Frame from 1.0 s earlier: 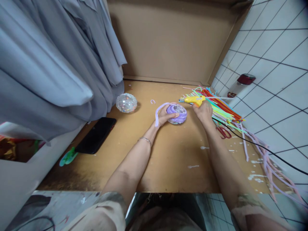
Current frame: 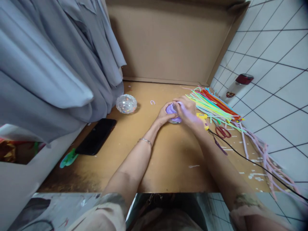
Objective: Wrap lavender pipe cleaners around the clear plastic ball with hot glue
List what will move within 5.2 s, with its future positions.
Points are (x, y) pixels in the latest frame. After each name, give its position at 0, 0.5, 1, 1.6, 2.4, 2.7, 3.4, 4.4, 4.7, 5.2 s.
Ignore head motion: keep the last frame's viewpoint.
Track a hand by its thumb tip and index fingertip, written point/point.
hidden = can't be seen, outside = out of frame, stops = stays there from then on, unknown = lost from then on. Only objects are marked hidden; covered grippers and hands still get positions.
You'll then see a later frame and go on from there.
lavender pipe cleaner: (188, 114) (196, 114) (196, 117) (195, 120) (199, 121) (199, 122) (199, 127) (198, 128) stops
left hand: (179, 115)/(175, 106) (179, 116)/(175, 105) (179, 116)/(176, 105) (178, 116)/(176, 105) (177, 117)/(177, 105) (174, 110)/(176, 105) (173, 105)/(175, 105) stops
right hand: (173, 103)/(170, 105) (179, 109)/(178, 110) (180, 110)/(180, 112) (179, 111)/(180, 112) (178, 113)/(179, 114) (178, 113)/(178, 114) (176, 113)/(177, 115) (177, 113)/(177, 114) (176, 113)/(174, 112) (175, 113)/(173, 112)

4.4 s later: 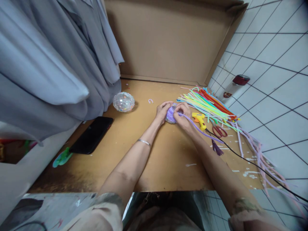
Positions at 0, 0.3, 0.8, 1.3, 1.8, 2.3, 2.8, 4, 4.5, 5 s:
lavender pipe cleaner: (196, 126) (195, 128) (195, 128) (184, 136) (183, 136) (183, 136) (183, 136) (182, 136) (184, 135) (193, 126)
left hand: (172, 104)/(173, 103) (172, 104)/(173, 103) (171, 104)/(173, 103) (172, 104)/(173, 103) (172, 104)/(173, 103) (171, 105)/(173, 104) (172, 105)/(173, 104) (168, 104)/(170, 104) (169, 107)/(174, 107) (178, 117)/(177, 105)
right hand: (175, 112)/(176, 113) (174, 112)/(173, 111) (174, 112)/(171, 111) (172, 114)/(170, 113) (172, 114)/(169, 114) (172, 113)/(170, 113) (172, 114)/(169, 114) (172, 114)/(169, 113) (173, 113)/(170, 112) (177, 112)/(176, 108)

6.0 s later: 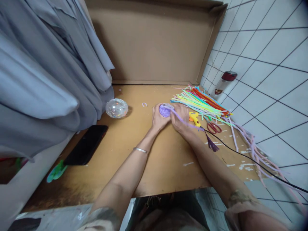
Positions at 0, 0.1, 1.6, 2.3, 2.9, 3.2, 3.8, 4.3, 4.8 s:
yellow hot glue gun: (194, 118) (192, 116) (176, 94) stops
lavender pipe cleaner: (179, 117) (178, 108) (146, 116) (145, 117) (151, 120) stops
right hand: (172, 111)/(172, 106) (181, 110)/(187, 107) (182, 99)/(183, 93) (182, 99)/(181, 94) (183, 100)/(181, 95) (182, 99)/(180, 95) (183, 98)/(181, 95) (182, 98)/(181, 94) (182, 101)/(182, 95)

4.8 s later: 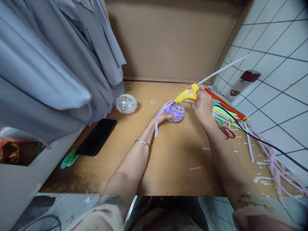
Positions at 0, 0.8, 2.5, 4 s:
yellow hot glue gun: (188, 94) (188, 94) (202, 118) (202, 118)
lavender pipe cleaner: (157, 117) (157, 118) (162, 127) (196, 109)
right hand: (194, 101)/(194, 95) (193, 98)/(193, 95) (168, 113)/(164, 111) (179, 109)/(178, 110)

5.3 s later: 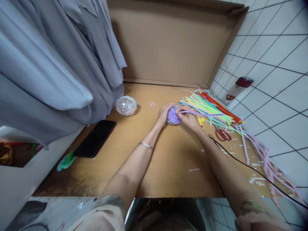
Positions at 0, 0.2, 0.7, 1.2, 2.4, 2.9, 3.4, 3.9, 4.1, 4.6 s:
lavender pipe cleaner: (197, 114) (197, 114) (197, 113) (197, 113) (197, 114) (197, 115) (197, 122) (189, 130) (188, 131) (187, 133)

